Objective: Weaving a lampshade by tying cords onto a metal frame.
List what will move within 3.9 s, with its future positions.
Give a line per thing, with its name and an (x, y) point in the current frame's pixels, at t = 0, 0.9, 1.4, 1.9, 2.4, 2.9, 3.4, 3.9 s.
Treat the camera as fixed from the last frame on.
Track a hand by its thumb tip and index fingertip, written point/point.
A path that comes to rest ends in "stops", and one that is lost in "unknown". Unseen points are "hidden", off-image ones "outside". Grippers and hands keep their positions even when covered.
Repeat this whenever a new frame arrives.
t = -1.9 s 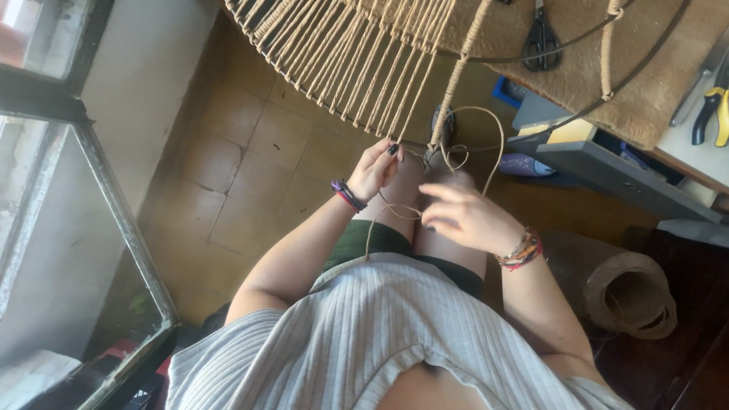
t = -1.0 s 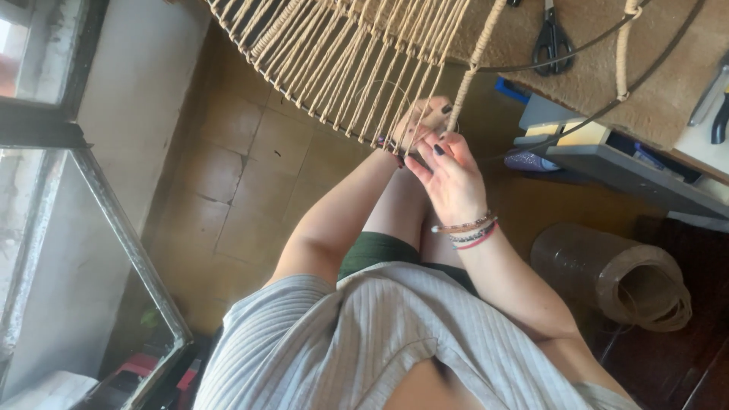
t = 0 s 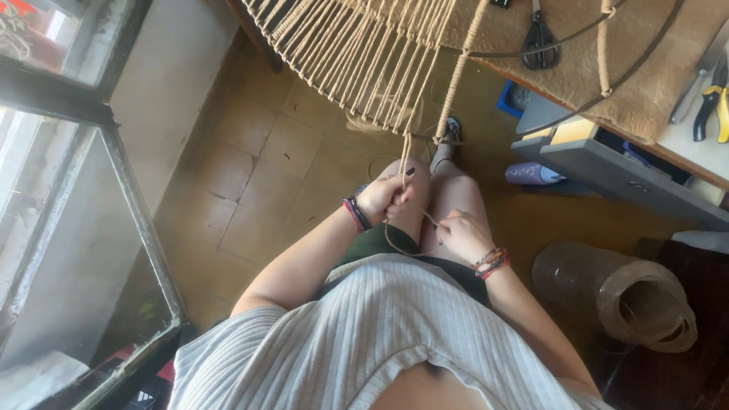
long tan weaving cord: (410, 191) (406, 174) (419, 180) (419, 176) (416, 179) (420, 176) (404, 181) (410, 188)
left hand: (411, 170)/(410, 198) (413, 178)/(393, 202) (412, 176)/(408, 201) (406, 182)/(409, 198) (407, 191)/(404, 200) (407, 197)/(409, 196) (400, 192)/(388, 201) (401, 196)/(398, 201)
right hand: (436, 224)/(442, 234) (434, 162)/(420, 142) (447, 244)/(445, 250) (437, 230)/(437, 236) (433, 226)/(431, 230) (435, 231)/(434, 216) (425, 227)/(421, 230) (422, 226)/(417, 230)

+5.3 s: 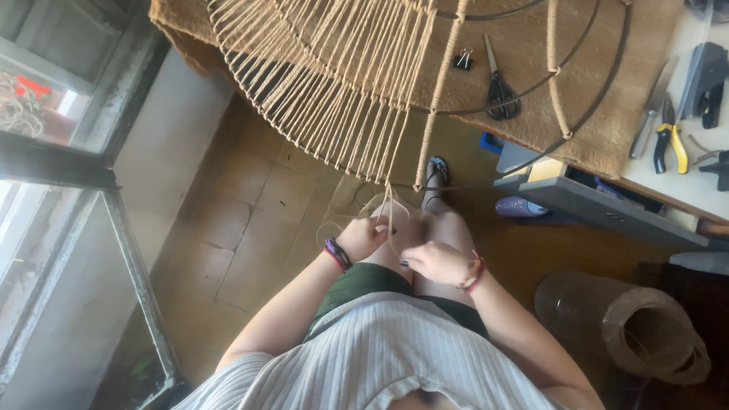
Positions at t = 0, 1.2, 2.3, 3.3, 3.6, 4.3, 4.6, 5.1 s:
long tan weaving cord: (390, 214) (407, 132) (455, 67) (428, 195) (434, 210) (416, 197) (416, 225) (415, 234)
left hand: (390, 233)/(385, 236) (409, 151)/(403, 162) (450, 108)/(445, 115) (419, 200)/(418, 197) (407, 219)/(415, 207) (413, 224)/(405, 215) (397, 222)/(418, 218) (400, 219)/(393, 210)
right hand: (415, 259)/(405, 257) (426, 122)/(422, 122) (433, 173)/(437, 164) (447, 243)/(448, 238) (452, 238)/(442, 239) (456, 189)/(447, 180) (439, 239)/(439, 253) (438, 226)/(437, 245)

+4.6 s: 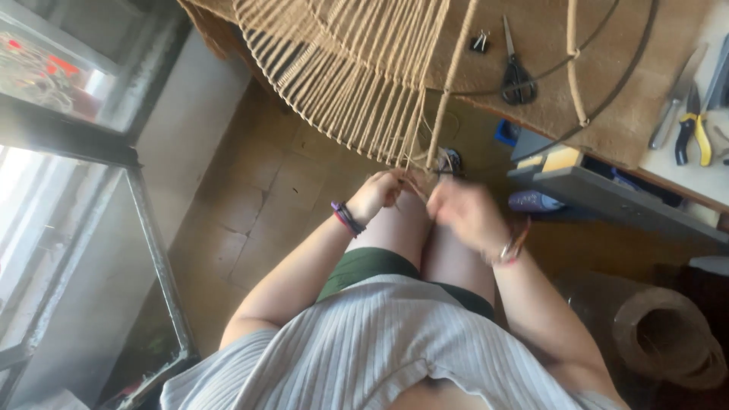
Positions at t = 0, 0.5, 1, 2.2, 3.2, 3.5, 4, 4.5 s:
long tan weaving cord: (417, 187) (416, 199) (402, 161) (422, 159) (431, 178) (399, 194) (417, 183) (412, 175)
left hand: (398, 184)/(419, 182) (402, 188)/(395, 178) (401, 198)/(387, 182) (399, 173)/(408, 186) (405, 177)/(392, 188) (395, 168)/(398, 189) (403, 175)/(402, 191) (398, 189)/(382, 192)
right hand: (439, 199)/(438, 213) (438, 184)/(437, 205) (446, 180)/(431, 187) (441, 110)/(458, 98) (461, 143)/(435, 142) (421, 232)/(416, 231) (437, 205)/(434, 214) (446, 169)/(418, 142)

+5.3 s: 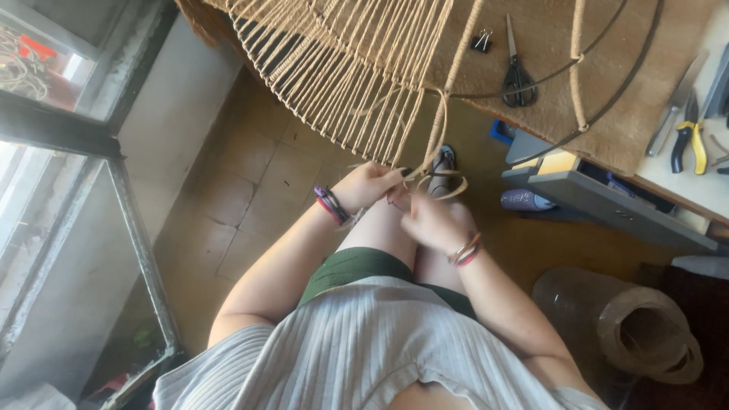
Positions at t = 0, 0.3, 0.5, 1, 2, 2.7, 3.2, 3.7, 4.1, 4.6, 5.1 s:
long tan weaving cord: (419, 177) (423, 210) (402, 207) (414, 200) (412, 110) outside (471, 15) (486, 25) outside outside (453, 59)
left hand: (399, 173)/(392, 196) (398, 183)/(386, 190) (402, 173)/(392, 194) (399, 169)/(401, 194) (436, 155)/(405, 118) (461, 19)/outside outside outside outside outside (446, 82)/(439, 97)
right hand: (407, 218)/(402, 207) (453, 205)/(445, 219) (424, 239)/(423, 247) (419, 237)/(417, 242) (442, 59)/(433, 65) outside/(433, 24) outside (491, 43)/(485, 51) (466, 31)/outside (453, 42)/outside outside/(457, 3)

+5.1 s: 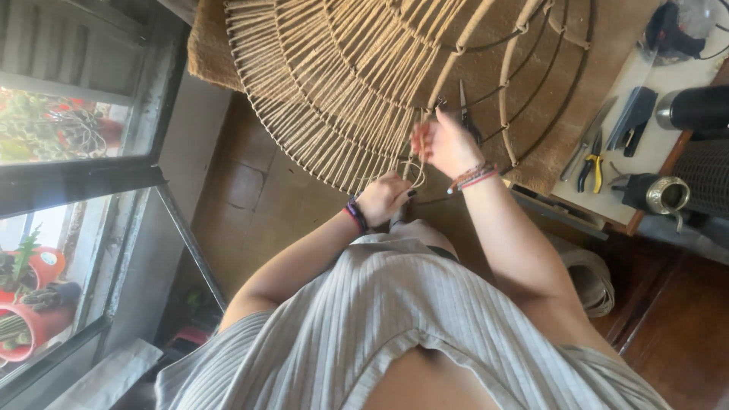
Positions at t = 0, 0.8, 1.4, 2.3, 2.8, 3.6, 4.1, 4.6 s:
long tan weaving cord: (419, 169) (402, 205) (412, 191) (408, 176) (427, 121) (400, 155) (404, 202) (417, 148)
left hand: (412, 191)/(409, 195) (402, 161)/(408, 174) (404, 174)/(405, 171) (408, 166)/(400, 175) (389, 156)/(398, 169) (397, 157)/(395, 171) (401, 162)/(409, 173) (389, 160)/(386, 170)
right hand: (441, 102)/(423, 121) (428, 226)/(430, 234) (423, 214)/(414, 216) (419, 144)/(412, 144) (509, 54)/(500, 62) (423, 103)/(407, 111) (410, 226)/(412, 234) (466, 64)/(456, 78)

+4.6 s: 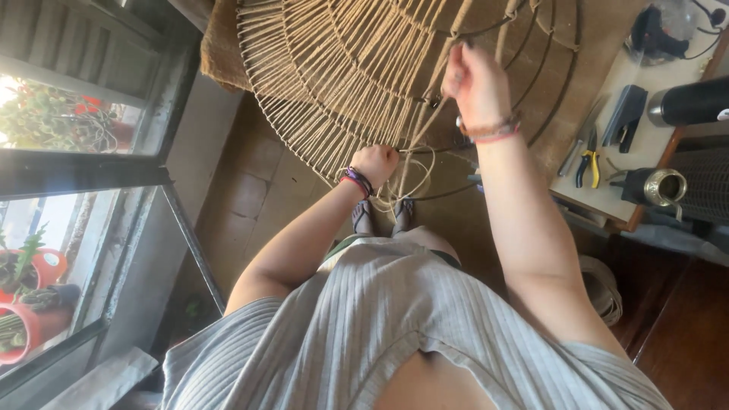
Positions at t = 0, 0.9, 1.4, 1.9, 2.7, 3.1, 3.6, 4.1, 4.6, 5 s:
long tan weaving cord: (419, 137) (419, 157) (427, 136) (411, 172) (441, 142) (438, 111) (451, 106) (480, 56) (492, 43) (474, 110)
left hand: (392, 151)/(390, 161) (396, 151)/(391, 154) (390, 164)/(386, 162) (402, 161)/(394, 162) (394, 159)/(406, 128) (434, 147)/(427, 120) (452, 150)/(442, 126) (487, 55)/(481, 41) (498, 33)/(503, 18) (449, 155)/(446, 162)
right hand: (467, 50)/(457, 64) (446, 139)/(443, 157) (480, 82)/(463, 86) (430, 136)/(413, 125) (473, 136)/(462, 132) (459, 81)/(449, 84) (459, 69)/(447, 74) (500, 2)/outside (482, 59)/(483, 38) (507, 21)/(494, 35)

